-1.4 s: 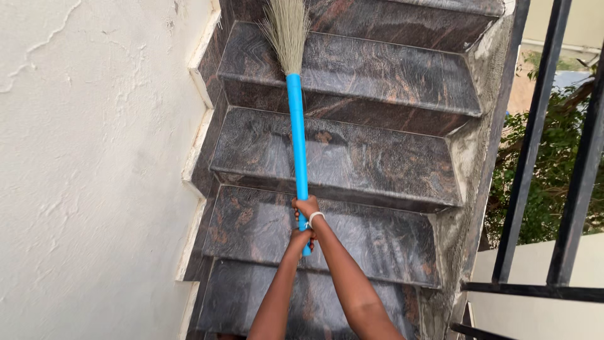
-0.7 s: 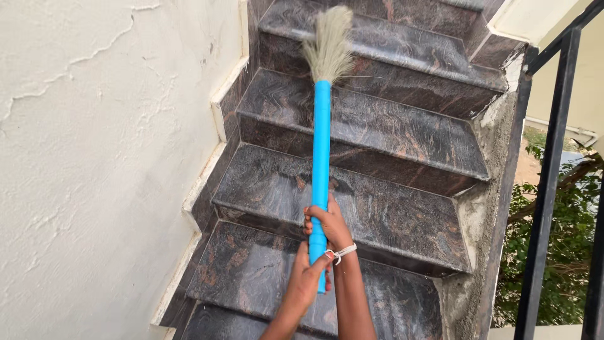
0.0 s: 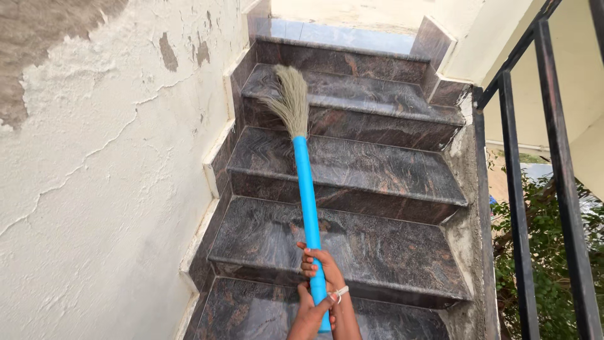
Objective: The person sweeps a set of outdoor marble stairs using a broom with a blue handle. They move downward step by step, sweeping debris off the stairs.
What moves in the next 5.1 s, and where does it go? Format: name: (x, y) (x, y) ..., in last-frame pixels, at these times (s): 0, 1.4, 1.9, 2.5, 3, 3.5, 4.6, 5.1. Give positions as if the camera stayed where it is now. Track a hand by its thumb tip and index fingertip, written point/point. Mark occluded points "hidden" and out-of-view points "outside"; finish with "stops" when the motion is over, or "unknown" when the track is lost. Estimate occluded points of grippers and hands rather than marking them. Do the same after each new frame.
grass broom with blue handle: (305, 178) (294, 189) (302, 203) (316, 196) (307, 175) (306, 161) (342, 157) (444, 183)
left hand: (332, 295)/(319, 290) (301, 302)/(301, 313) (319, 335)/outside (345, 337)/outside (312, 302)/(306, 306) (311, 285)/(308, 289) (371, 276)/(365, 279) (430, 297)/(421, 300)
right hand: (307, 250)/(297, 243) (286, 242)/(303, 211) (290, 269)/(302, 254) (301, 259)/(315, 245) (287, 244)/(307, 241) (284, 236)/(290, 240) (331, 228)/(337, 231) (407, 241)/(410, 245)

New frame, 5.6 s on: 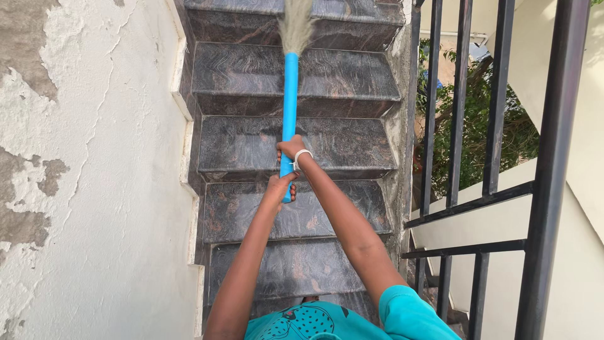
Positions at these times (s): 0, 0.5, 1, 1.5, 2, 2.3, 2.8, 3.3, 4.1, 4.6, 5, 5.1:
grass broom with blue handle: (291, 88) (292, 87) (344, 103) (330, 93) (352, 93) (376, 108) (312, 107) (275, 102) (326, 108) (390, 120) (390, 109) (398, 111)
left hand: (298, 174)/(294, 178) (309, 177)/(305, 181) (331, 195)/(326, 196) (305, 168)/(299, 172) (350, 185)/(345, 188) (368, 198)/(364, 200) (296, 191)/(288, 194) (264, 195)/(263, 197) (325, 211)/(324, 216) (379, 208)/(379, 213) (407, 232)/(403, 236) (393, 221)/(390, 225)
right hand: (278, 147)/(281, 150) (284, 145)/(288, 148) (318, 159)/(321, 162) (298, 138)/(299, 142) (333, 148)/(335, 151) (353, 159)/(356, 162) (284, 158)/(286, 161) (252, 163)/(255, 166) (308, 175)/(313, 180) (366, 178)/(373, 178) (376, 194)/(380, 192) (372, 183)/(375, 186)

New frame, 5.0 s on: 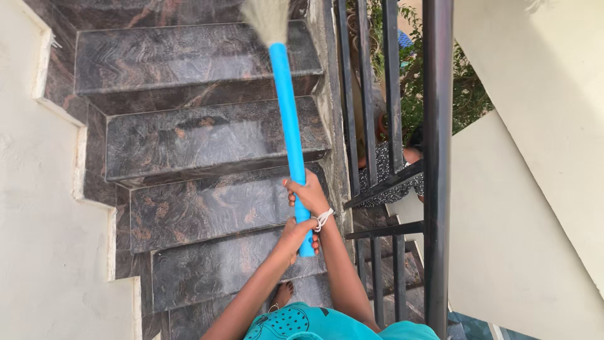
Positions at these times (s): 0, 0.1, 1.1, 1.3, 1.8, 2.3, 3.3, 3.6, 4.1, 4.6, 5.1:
grass broom with blue handle: (286, 93) (299, 94) (269, 118) (259, 129) (271, 151) (274, 143) (300, 172) (292, 185) (250, 214) (234, 209) (223, 179)
left hand: (316, 223)/(315, 228) (306, 213)/(305, 217) (270, 215)/(268, 217) (264, 218)/(263, 222) (256, 252)/(255, 254) (274, 242)/(274, 245) (307, 273)/(306, 276) (288, 287)/(287, 289) (230, 312)/(231, 313) outside (192, 324)/(197, 315)
right hand: (284, 186)/(290, 183) (283, 174)/(288, 177) (252, 177)/(263, 175) (247, 183)/(258, 181) (247, 209)/(258, 207) (259, 203)/(269, 201) (286, 229)/(299, 220) (272, 239)/(284, 235) (230, 256)/(240, 257) (205, 266)/(220, 263) (190, 252)/(213, 241)

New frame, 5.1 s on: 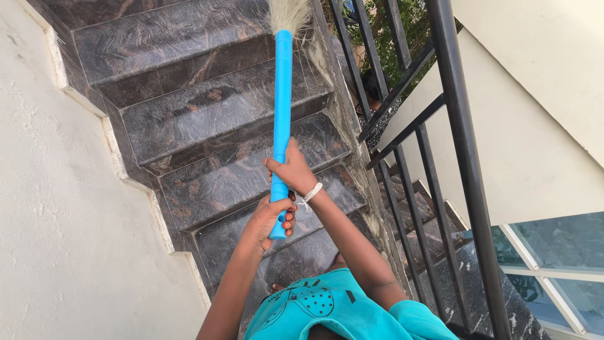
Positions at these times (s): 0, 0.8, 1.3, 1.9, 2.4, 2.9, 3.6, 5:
grass broom with blue handle: (283, 78) (324, 70) (308, 85) (155, 135) (191, 105) (287, 65) (307, 65) (226, 88)
left hand: (294, 205)/(292, 202) (377, 151)/(374, 153) (327, 159)/(328, 165) (219, 202)/(223, 203) (279, 153)/(280, 156) (349, 134)/(344, 134) (322, 135)/(321, 138) (240, 165)/(242, 165)
right hand: (266, 160)/(280, 149) (341, 127)/(339, 126) (307, 141)/(310, 142) (189, 193)/(197, 188) (238, 143)/(235, 132) (310, 104)/(307, 98) (302, 110)/(305, 115) (289, 121)/(292, 117)

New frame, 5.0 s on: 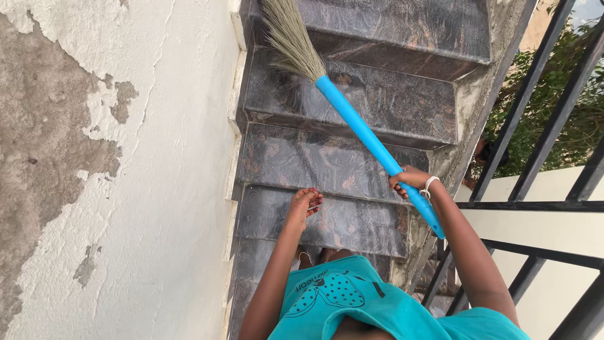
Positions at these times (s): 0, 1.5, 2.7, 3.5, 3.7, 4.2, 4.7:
grass broom with blue handle: (350, 115) (400, 136) (435, 13) (426, 54) (438, 47) (438, 76) (422, 81)
left hand: (313, 193)/(315, 192) (394, 197)/(395, 196) (402, 156)/(404, 158) (374, 116)/(390, 120) (363, 113)/(386, 115) (406, 141)/(422, 139) (414, 174)/(405, 159)
right hand: (389, 187)/(395, 184) (444, 219)/(439, 209) (403, 115)/(428, 91) (373, 114)/(390, 98) (369, 120)/(387, 108) (402, 141)/(401, 129) (400, 158)/(382, 152)

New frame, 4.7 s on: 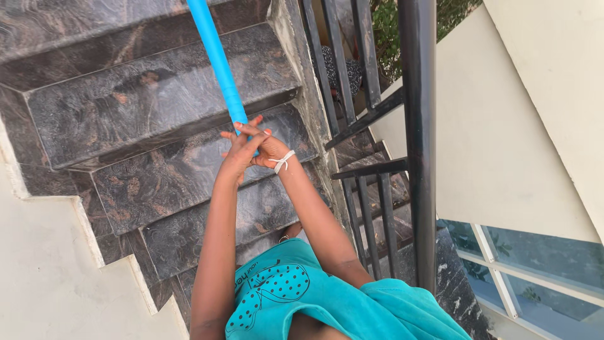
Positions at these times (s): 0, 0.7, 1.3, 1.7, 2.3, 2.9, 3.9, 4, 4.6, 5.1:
grass broom with blue handle: (206, 28) (102, 15) outside (111, 27) (157, 71) (151, 68) (155, 99) (165, 105) (267, 70) (212, 108)
left hand: (263, 133)/(256, 120) (121, 135)/(133, 133) (162, 86)/(153, 78) (173, 117)/(153, 114) (189, 121)/(170, 113) (177, 119)/(155, 107) (181, 125)/(171, 120) (189, 132)/(176, 124) (185, 132)/(175, 118) (191, 131)/(181, 114)
right hand: (240, 125)/(232, 125) (113, 144)/(121, 143) (148, 96)/(149, 97) (170, 107)/(183, 98) (177, 107)/(181, 104) (172, 113)/(175, 103) (168, 113)/(168, 116) (176, 123)/(174, 122) (276, 112)/(283, 101) (233, 147)/(238, 130)

